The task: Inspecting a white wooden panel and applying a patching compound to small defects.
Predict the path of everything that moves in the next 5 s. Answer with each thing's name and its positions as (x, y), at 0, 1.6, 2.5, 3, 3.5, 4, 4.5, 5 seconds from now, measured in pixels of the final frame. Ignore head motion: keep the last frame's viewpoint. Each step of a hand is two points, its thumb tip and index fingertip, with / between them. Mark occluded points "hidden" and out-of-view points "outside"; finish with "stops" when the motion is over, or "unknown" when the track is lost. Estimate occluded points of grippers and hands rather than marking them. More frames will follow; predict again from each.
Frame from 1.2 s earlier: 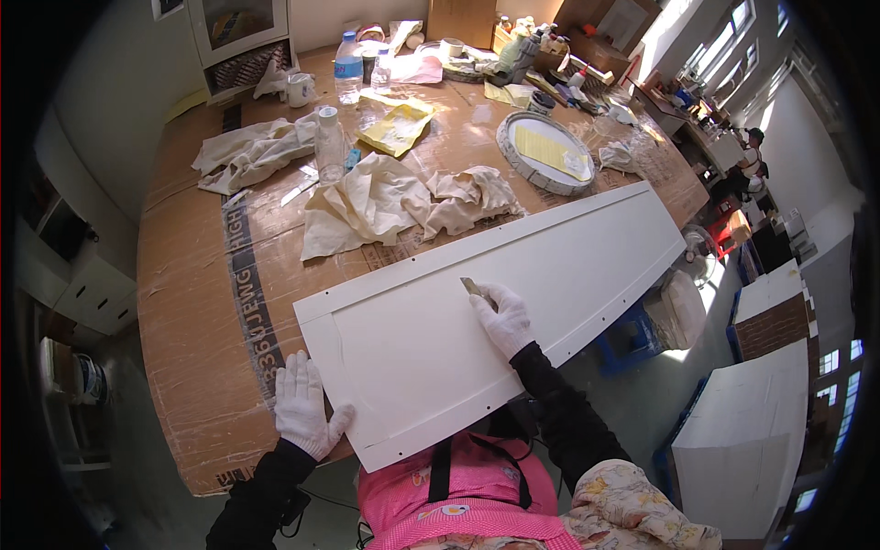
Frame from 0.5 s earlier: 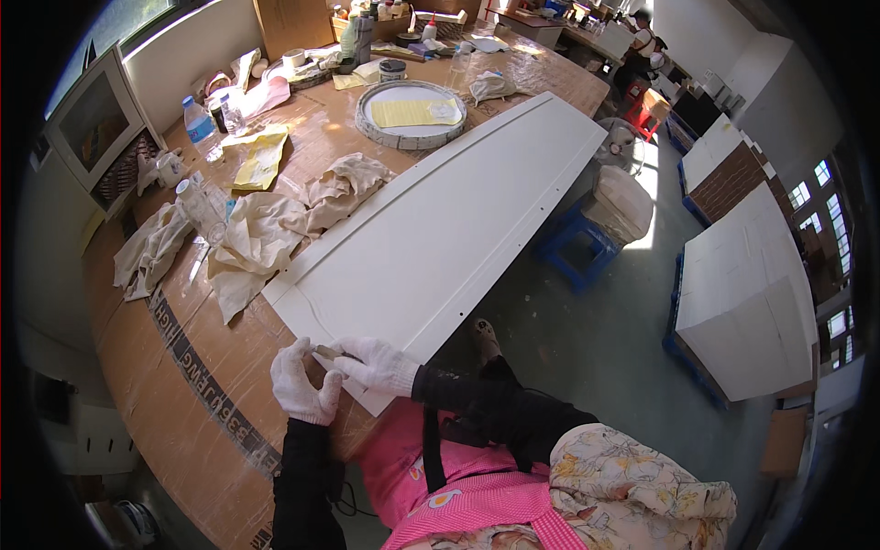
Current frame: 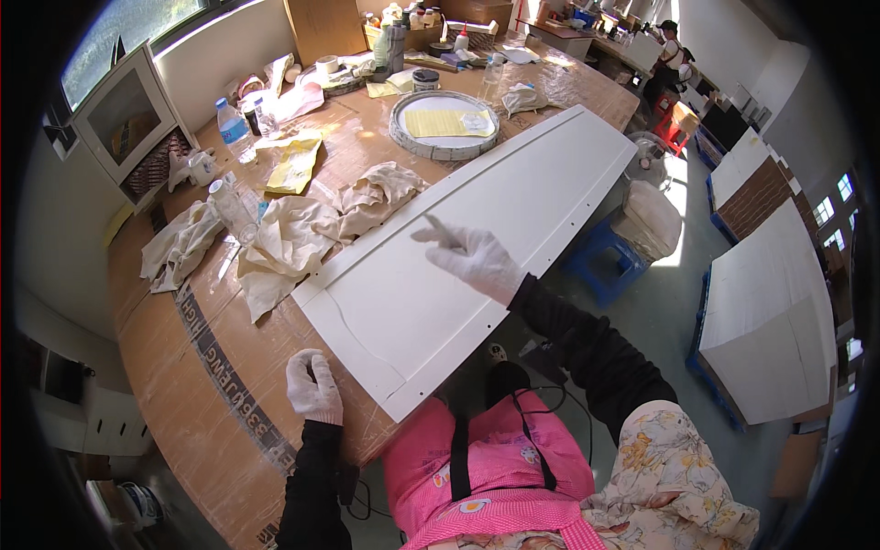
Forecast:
small metal scraper blade: (436, 224) hidden (298, 374) (316, 391) (292, 307) (281, 247) (378, 345) (310, 384)
jar of white patching compound: (426, 84) (398, 222) (331, 375) (343, 378) (304, 388) (274, 364) (319, 348) (333, 360)
round black jar lid: (426, 74) (403, 187) (312, 394) (289, 370) (251, 346) (265, 327) stops
left hand: (321, 357)/(317, 356) (377, 398)/(338, 361) (299, 341)/(338, 332) (312, 366)/(344, 356) (314, 383)/(311, 387) (250, 355)/(276, 333) (270, 349)/(301, 329) (278, 347)/(321, 326)
right hand: (430, 253)/(418, 238) (391, 196)/(389, 179) (322, 409)/(286, 359) (318, 381)/(258, 352) (248, 343)/(260, 310) (289, 263)/(294, 259) (393, 358)/(389, 352) (331, 383)/(317, 373)

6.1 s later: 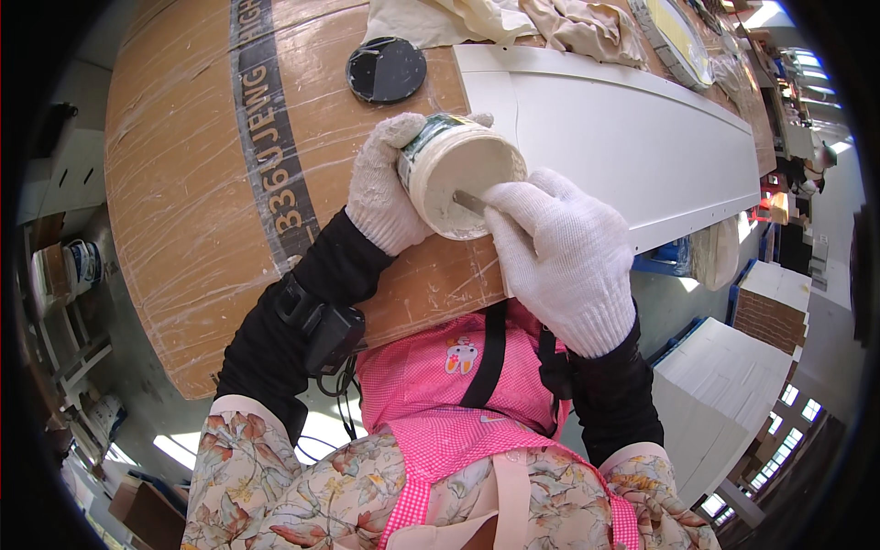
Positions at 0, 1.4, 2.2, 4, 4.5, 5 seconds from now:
small metal scraper blade: (470, 202) (477, 199) (554, 250) (516, 280) stops
jar of white patching compound: (461, 175) (460, 170) (454, 151) (436, 153) (440, 149) (443, 147)
left hand: (410, 116)/(478, 120) (404, 113)/(474, 120) (399, 110)/(459, 112) (375, 106)/(463, 114) (378, 101)/(471, 110) (380, 101)/(464, 107)
right hand: (501, 213)/(498, 199) (514, 206)/(510, 192) (568, 268)/(555, 257) (527, 309)/(527, 281) (524, 312)/(526, 277) (527, 307)/(530, 273)

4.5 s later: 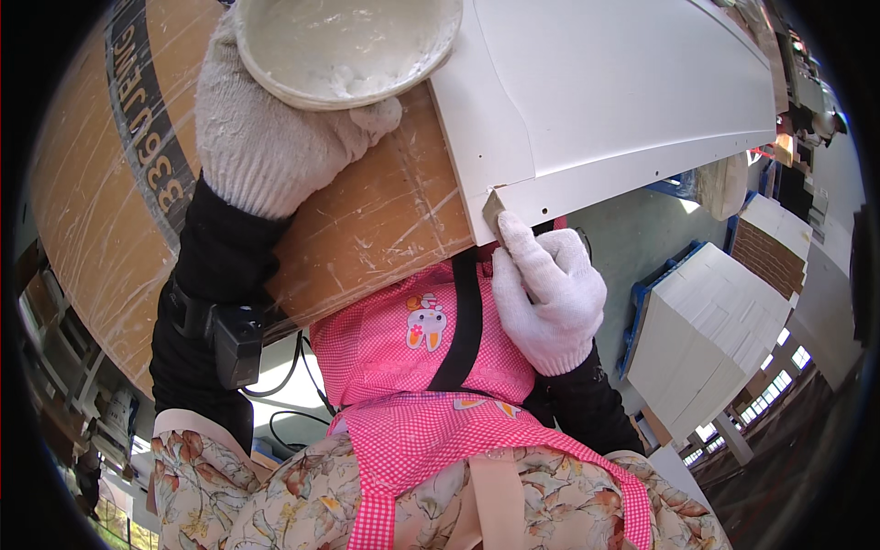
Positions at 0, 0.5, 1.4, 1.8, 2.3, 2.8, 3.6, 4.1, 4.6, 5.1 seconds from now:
left hand: (241, 3)/outside (251, 2)/outside stops
right hand: (506, 259)/(506, 215) (509, 253)/(511, 209) (513, 258)/(520, 215) (507, 258)/(508, 213) (523, 261)/(524, 217) (509, 253)/(504, 209) (508, 254)/(505, 208) (519, 256)/(515, 214) (518, 251)/(510, 209) (526, 251)/(524, 209)

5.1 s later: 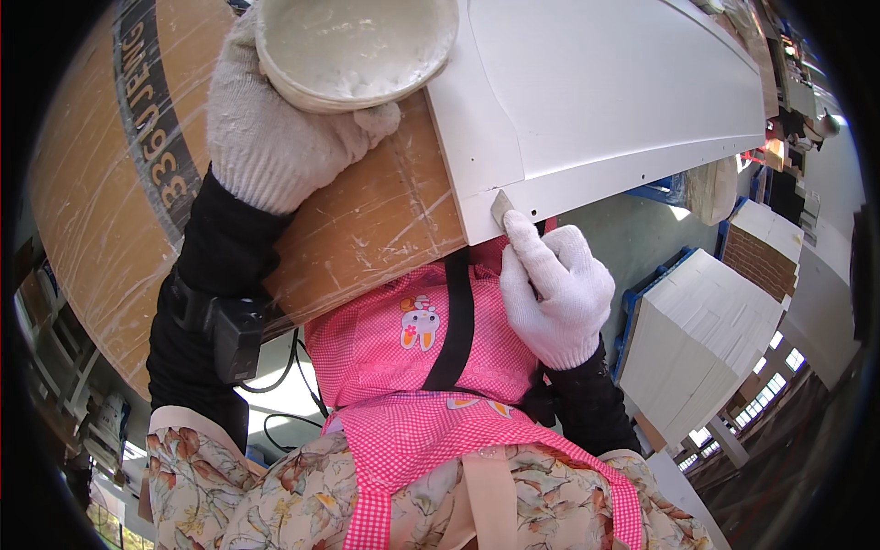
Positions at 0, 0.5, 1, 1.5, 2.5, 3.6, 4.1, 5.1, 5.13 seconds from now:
small metal scraper blade: (502, 210) (492, 207) (490, 210) (495, 203) (541, 216) (409, 138) (400, 137) (405, 145) (405, 145)
jar of white patching compound: (356, 44) (359, 46) (357, 43) (362, 39) (367, 36) (415, 88) stops
left hand: (264, 6)/outside (271, 4)/outside (263, 3)/outside outside (279, 4)/outside (329, 18)/(387, 13) (308, 22)/(364, 8) stops
right hand: (517, 253)/(514, 211) (501, 249)/(501, 206) (499, 254)/(501, 206) (504, 246)/(505, 200) (569, 238)/(525, 206) (455, 167)/(458, 140) (452, 161)/(444, 134) (462, 160)/(454, 140) (462, 159)/(455, 139)

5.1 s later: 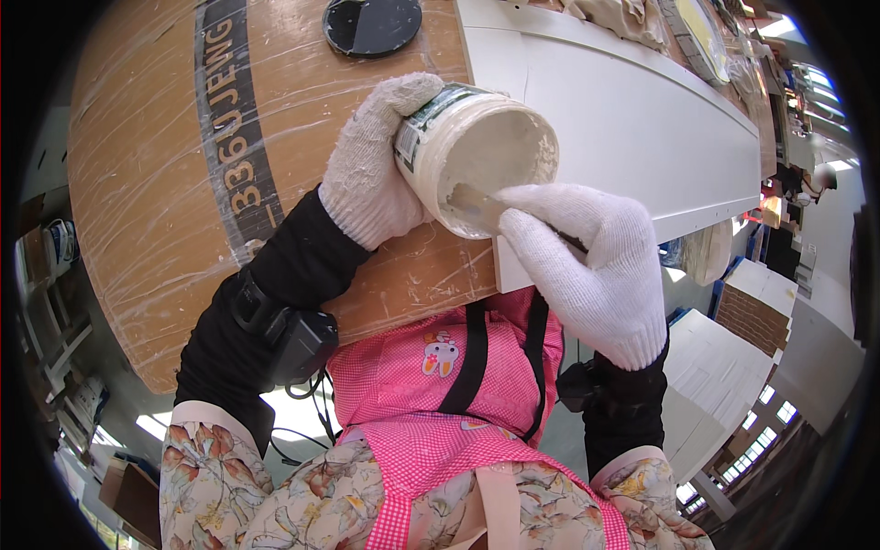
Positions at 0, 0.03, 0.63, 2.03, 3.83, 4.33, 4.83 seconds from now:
small metal scraper blade: (476, 203) (476, 203) (580, 245) (520, 258) (533, 279) (539, 256) (530, 253)
jar of white patching compound: (476, 159) (476, 159) (452, 117) (442, 114) hidden hidden (451, 117)
left hand: (403, 82)/(447, 82) (403, 82)/(448, 81) (391, 63)/(455, 68) (372, 52)/(469, 67) unknown
right hand: (518, 221)/(508, 204) (518, 221)/(509, 204) (589, 269)/(578, 241) (525, 298)/(529, 261) (524, 312)/(527, 271) (539, 280)/(547, 247) (529, 280)/(536, 246)

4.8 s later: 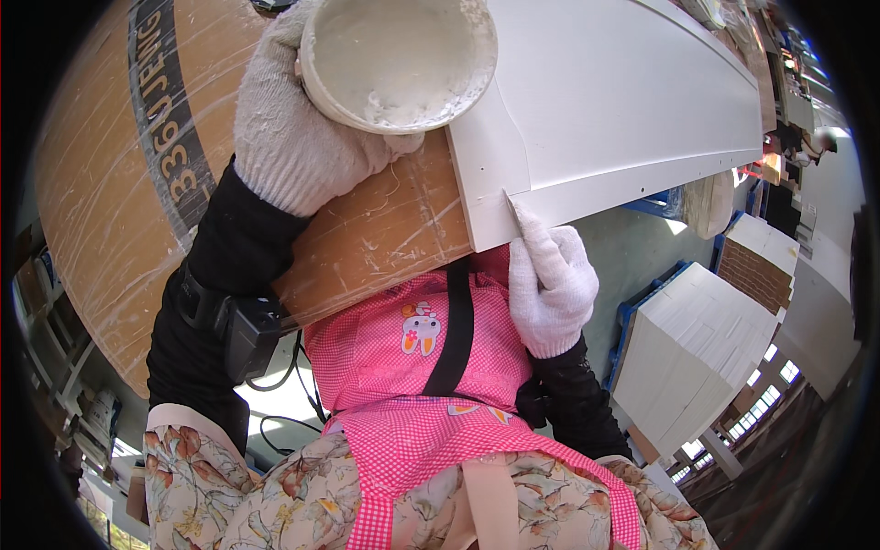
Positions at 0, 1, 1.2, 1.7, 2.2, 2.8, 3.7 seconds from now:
small metal scraper blade: (513, 210) (523, 218) (522, 219) (515, 221) (499, 223) (526, 210) (508, 210)
right hand: (516, 242)/(519, 201) (524, 243)/(536, 202) (524, 241)/(535, 200) (516, 244)/(525, 203) (500, 250)/(510, 206) (527, 235)/(539, 195) (511, 237)/(520, 197)

